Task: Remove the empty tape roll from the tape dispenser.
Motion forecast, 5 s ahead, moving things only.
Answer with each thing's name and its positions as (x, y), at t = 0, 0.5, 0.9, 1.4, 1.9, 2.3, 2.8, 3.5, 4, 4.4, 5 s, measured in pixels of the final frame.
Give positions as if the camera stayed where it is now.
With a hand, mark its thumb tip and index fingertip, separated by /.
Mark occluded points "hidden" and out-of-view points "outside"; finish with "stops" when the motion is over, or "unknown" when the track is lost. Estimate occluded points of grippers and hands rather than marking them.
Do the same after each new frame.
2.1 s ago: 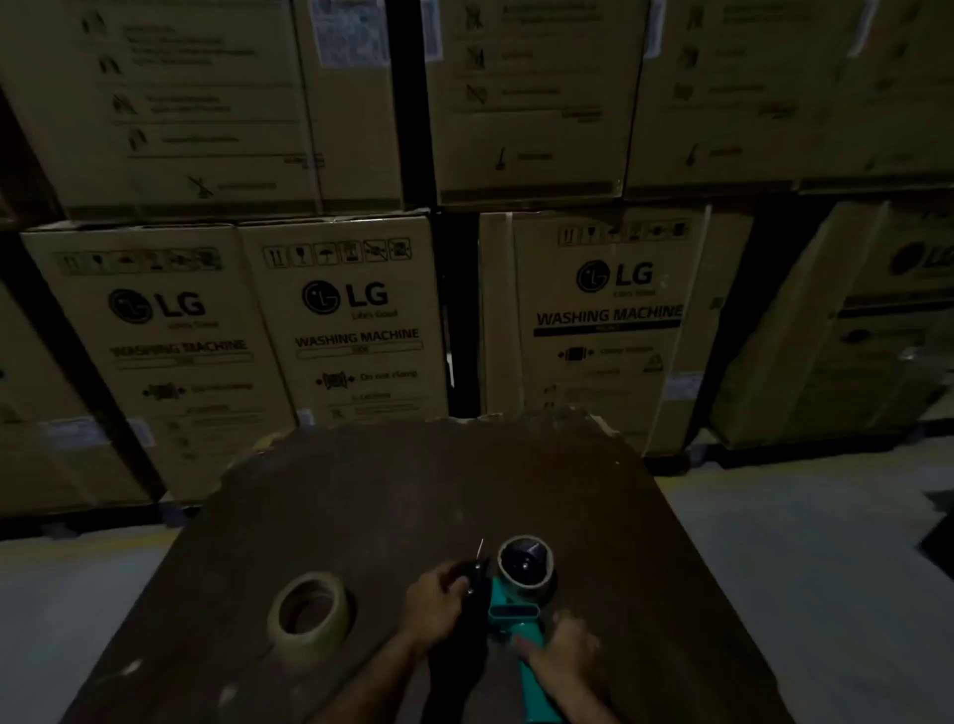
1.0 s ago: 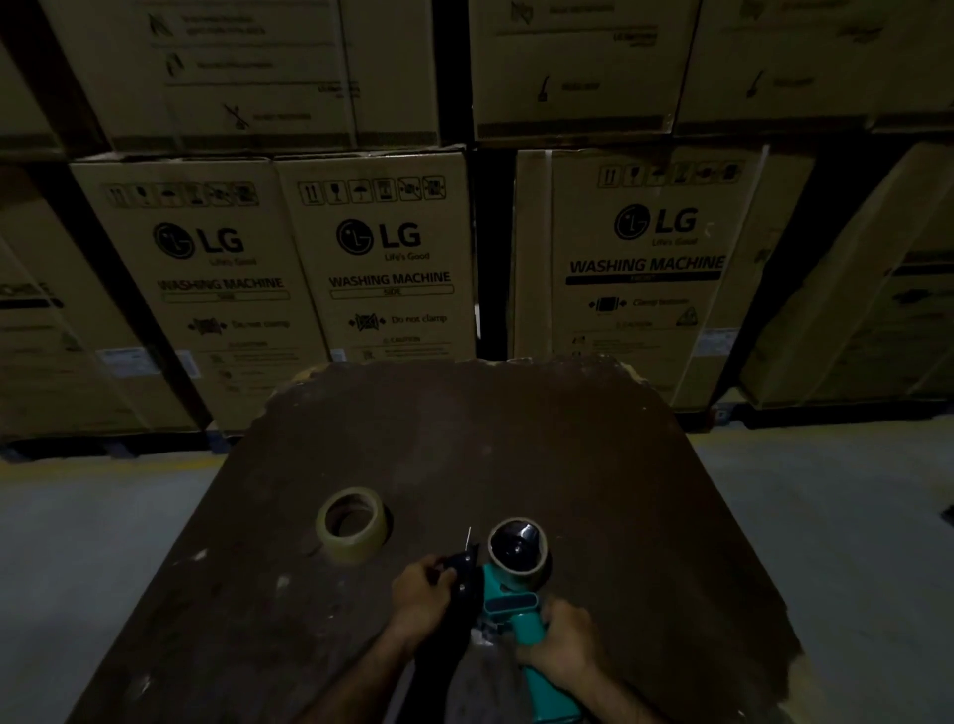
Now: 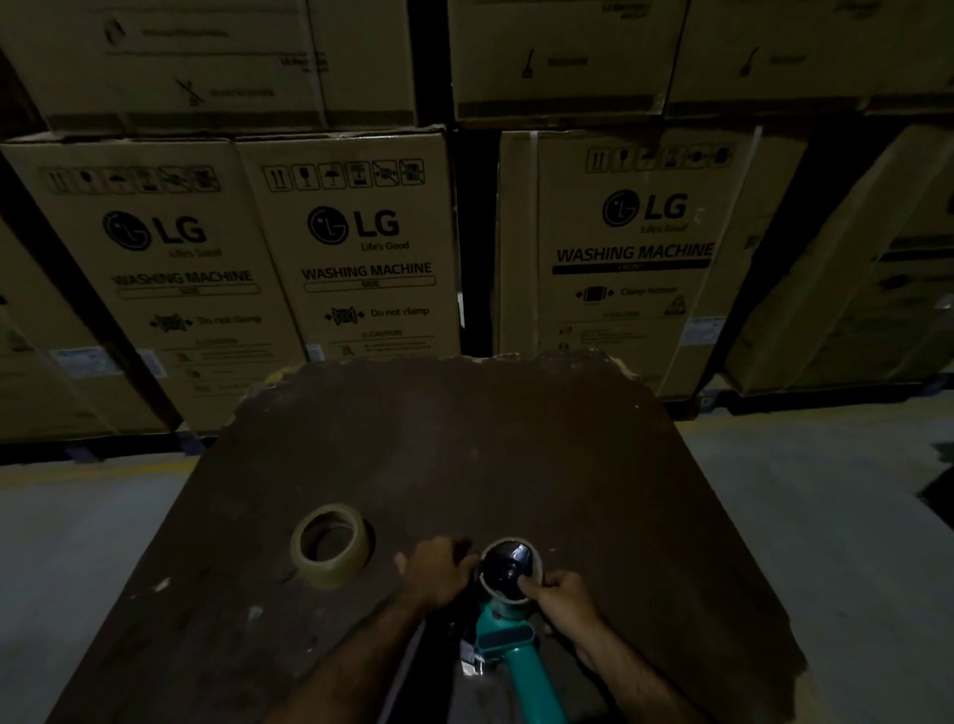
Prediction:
teal tape dispenser: (504, 630) (503, 633) (501, 637) (502, 639) (497, 640) (498, 628) (496, 625) (489, 611) stops
empty cardboard tape core: (510, 572) (507, 571) (507, 574) (503, 577) (501, 578) (501, 565) (498, 562) (496, 554) (501, 546) (536, 516) (618, 512)
left hand: (478, 551)/(472, 545) (487, 568)/(484, 575) (485, 579)/(479, 580) (484, 581)/(472, 576) (491, 583)/(481, 583) (482, 568)/(482, 569) (479, 574)/(470, 563) (483, 525)/(475, 546) (472, 514)/(468, 543) (504, 487)/(505, 516) (590, 512)/(603, 523)
right hand: (514, 581)/(528, 601) (515, 593)/(513, 590) (514, 594)/(508, 593) (506, 597)/(504, 601) (510, 595)/(509, 596) (506, 583)/(503, 585) (505, 575)/(509, 573) (503, 544)/(503, 556) (517, 520)/(509, 549) (558, 503)/(550, 516) (641, 508)/(626, 511)

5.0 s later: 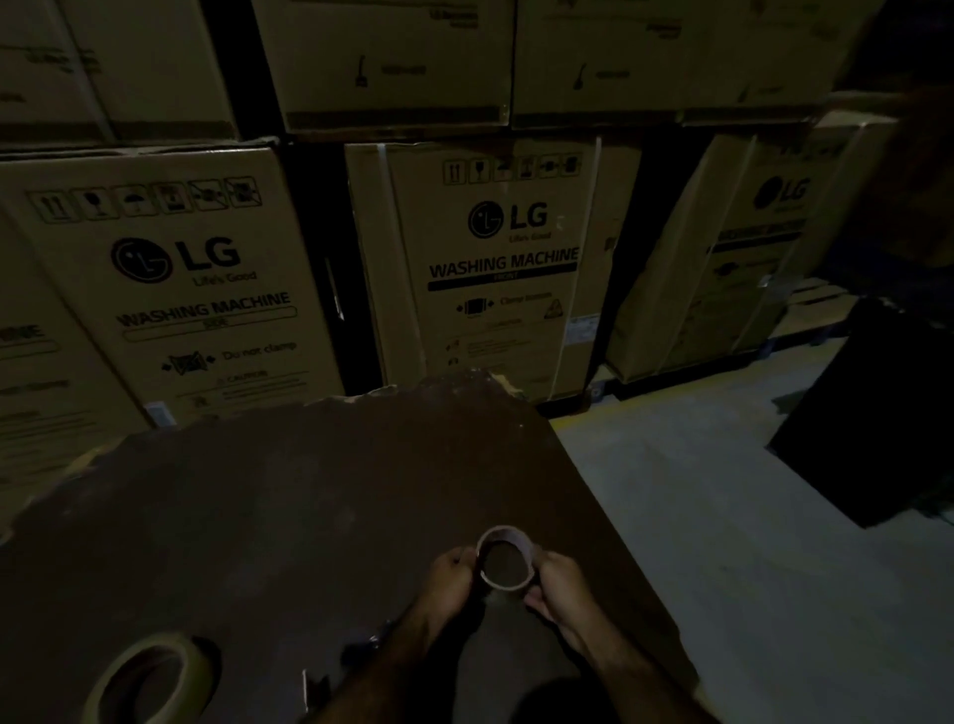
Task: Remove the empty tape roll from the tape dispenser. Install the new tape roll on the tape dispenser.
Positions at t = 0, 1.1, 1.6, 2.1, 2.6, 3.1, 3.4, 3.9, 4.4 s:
teal tape dispenser: (362, 679) (362, 679) (362, 679) (362, 679) (362, 679) (395, 712) stops
full roll of clear tape: (149, 685) (149, 685) (149, 685) (152, 685) (182, 650) (323, 609) (354, 630) (381, 646) (389, 655)
left hand: (476, 568)/(490, 580) (306, 599)/(318, 612) outside outside (165, 714)/(190, 707) outside outside outside outside/(303, 701)
right hand: (528, 552)/(513, 558) (368, 568)/(359, 575) (178, 663)/(183, 672) (166, 676)/(189, 683) (215, 633)/(219, 655) (352, 597)/(344, 611) (382, 604)/(375, 616) (411, 619)/(400, 635) (419, 630)/(416, 649)

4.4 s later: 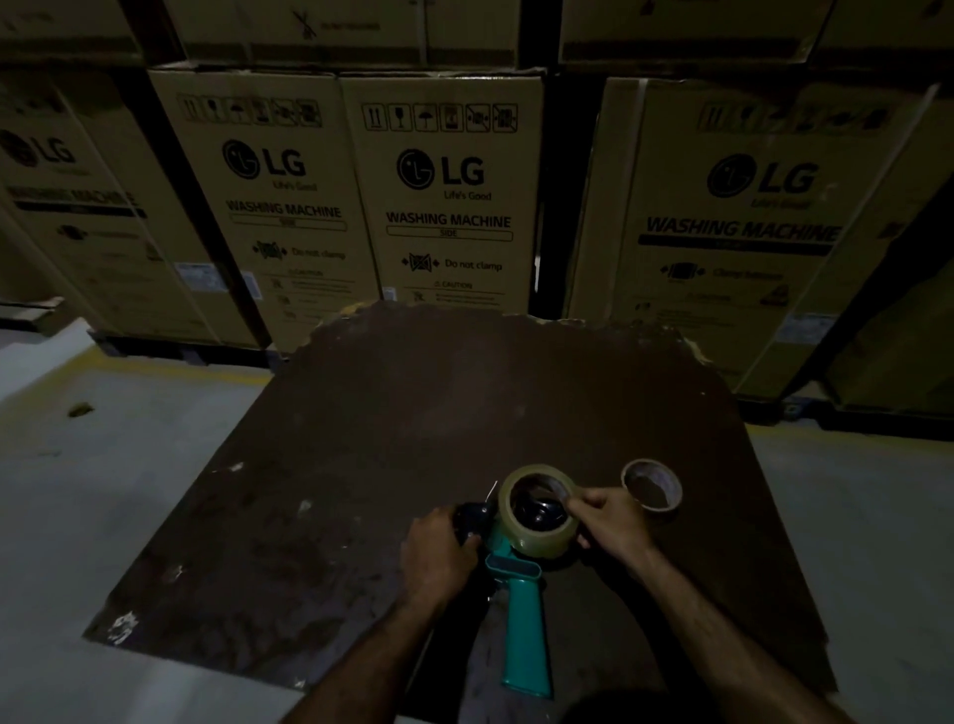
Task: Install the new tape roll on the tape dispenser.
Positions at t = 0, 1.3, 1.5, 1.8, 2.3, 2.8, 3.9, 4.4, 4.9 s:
left hand: (479, 533)/(471, 508) (503, 530)/(502, 515) (503, 524)/(504, 522) (502, 525)/(499, 516) (509, 539)/(507, 491) (505, 540)/(520, 491) (511, 541)/(513, 508) stops
right hand: (567, 501)/(561, 514) (567, 503)/(566, 522) (569, 497)/(567, 513) (564, 498)/(564, 507) (560, 497)/(560, 508) (564, 485)/(551, 494) (562, 492)/(553, 491) (559, 500)/(551, 496) (567, 522)/(558, 506)

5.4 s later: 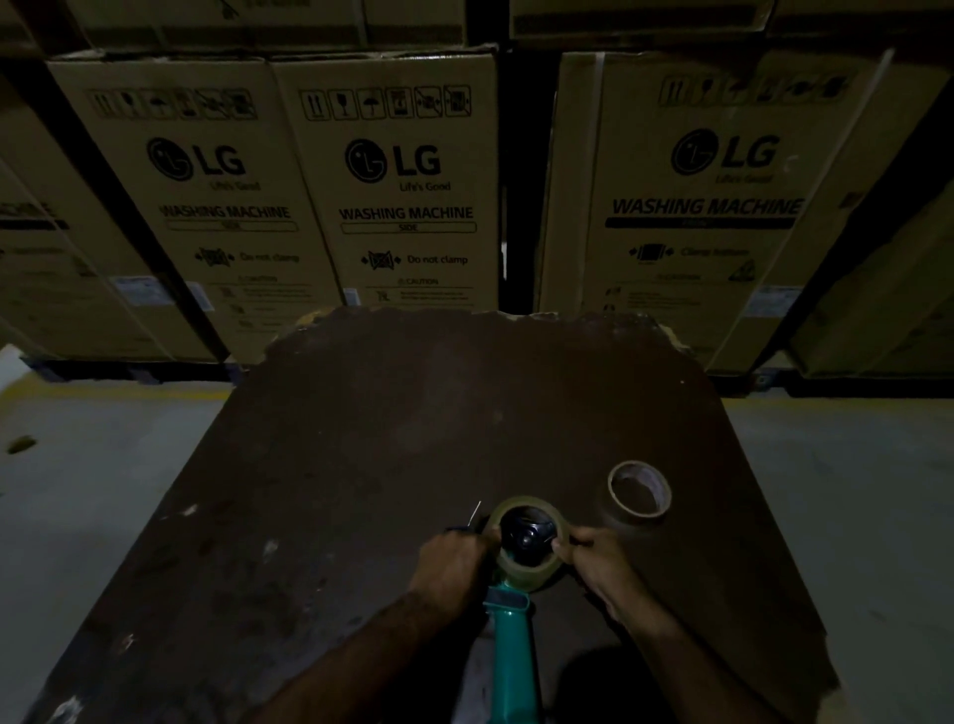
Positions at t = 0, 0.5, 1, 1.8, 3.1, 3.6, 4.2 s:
teal tape dispenser: (507, 597) (502, 597) (498, 597) (485, 602) stops
left hand: (493, 563)/(499, 532) (487, 583)/(500, 514) (476, 557)/(477, 527) (468, 651)/(423, 631) (477, 632)/(451, 592) (494, 639)/(451, 591) (452, 613)/(447, 578)
right hand: (553, 546)/(545, 536) (508, 574)/(515, 554) (528, 575)/(517, 553) (479, 564)/(478, 564) (479, 568)/(471, 571) stops

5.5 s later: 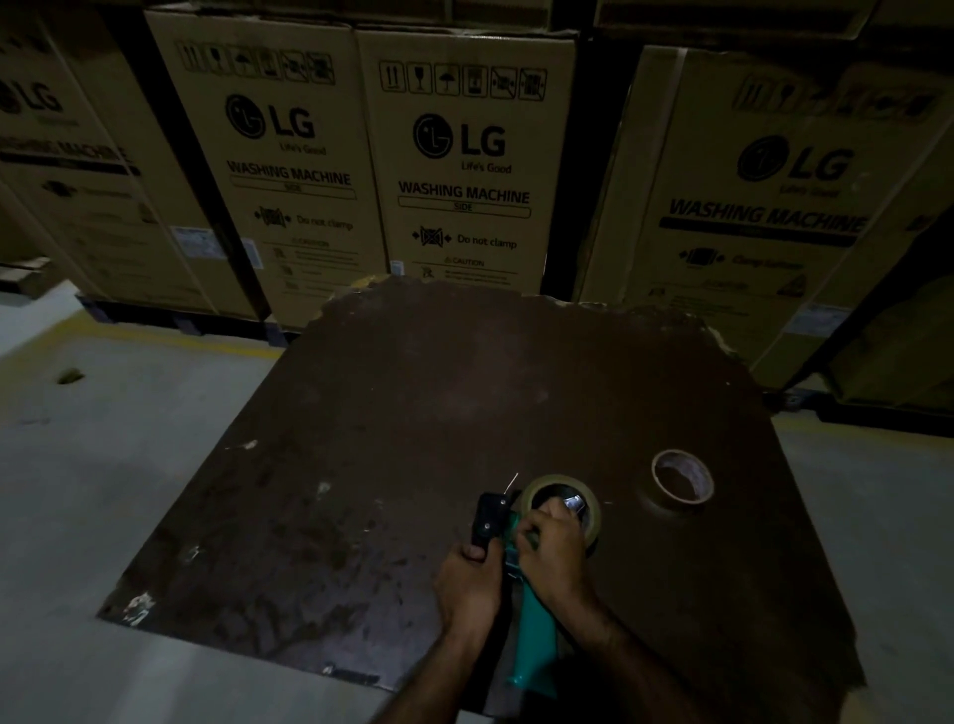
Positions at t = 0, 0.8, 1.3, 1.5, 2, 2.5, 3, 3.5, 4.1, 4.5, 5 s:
teal tape dispenser: (523, 564) (522, 569) (522, 569) (522, 573) (524, 580) (528, 592) (529, 591) (528, 585) (524, 583) (523, 587) (523, 594)
full roll of clear tape: (559, 512) (556, 515) (556, 517) (553, 519) (554, 523) (552, 525) (553, 526) (556, 530) (549, 526) (552, 530) (550, 537)
left hand: (497, 541)/(494, 564) (492, 561)/(497, 554) (492, 572)/(492, 560) (491, 572)/(492, 566) (497, 582)/(495, 581) (487, 592)/(474, 589) (517, 585)/(519, 608) (496, 573)/(501, 596) (491, 586)/(492, 598) (488, 583)/(495, 616) (496, 588)/(487, 615)
right hand: (521, 533)/(517, 537) (516, 540)/(510, 543) (519, 539)/(512, 541) (517, 545)/(511, 545) (515, 555)/(508, 555) (508, 550)/(503, 554) (510, 550)/(508, 554) (516, 557)/(513, 558) (512, 559)/(507, 561) (508, 568)/(505, 570) (504, 569)/(499, 569)

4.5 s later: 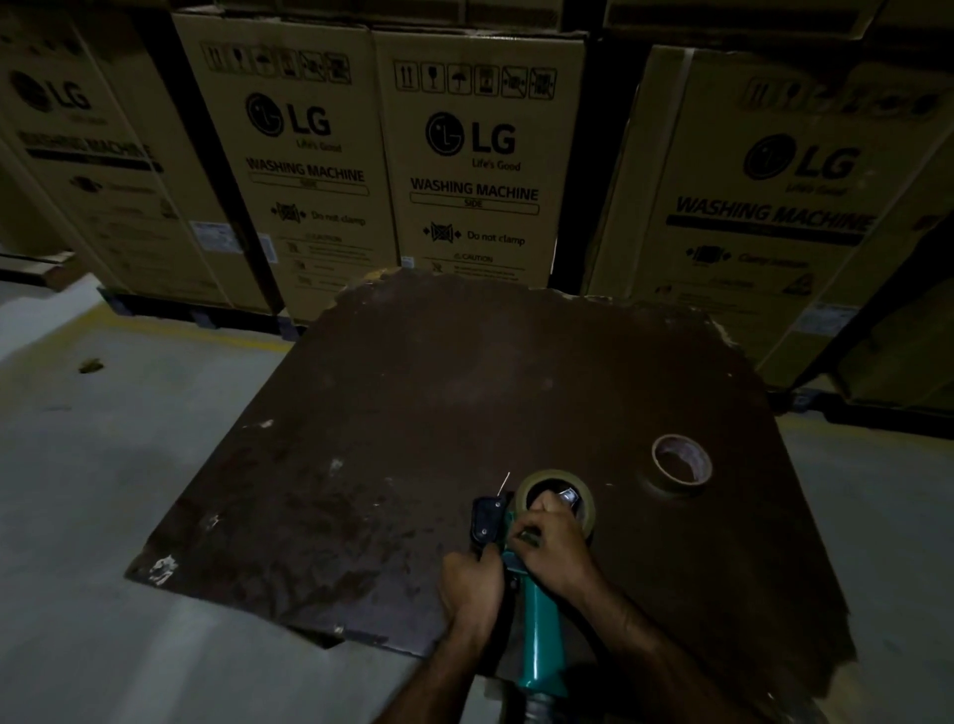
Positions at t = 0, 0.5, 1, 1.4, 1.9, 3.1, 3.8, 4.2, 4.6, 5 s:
teal tape dispenser: (525, 558) (524, 564) (529, 565) (534, 555) (538, 553) (544, 558) (544, 555) (548, 556) (548, 566) (549, 564)
left hand: (491, 553)/(498, 582) (498, 556)/(490, 581) (547, 584)/(506, 561) (538, 573)/(511, 557) (530, 570)/(519, 558) (501, 557)/(500, 587) (485, 551)/(483, 583) (471, 551)/(465, 584) (464, 555)/(478, 570) (456, 590)/(475, 580)
right hand: (511, 539)/(507, 541) (507, 540)/(502, 540) (514, 534)/(507, 539) (533, 531)/(526, 546) (510, 542)/(508, 560) (510, 553)/(499, 531) (541, 604)/(570, 608) (542, 605)/(564, 608) (548, 603)/(563, 605) (552, 628)/(566, 613)

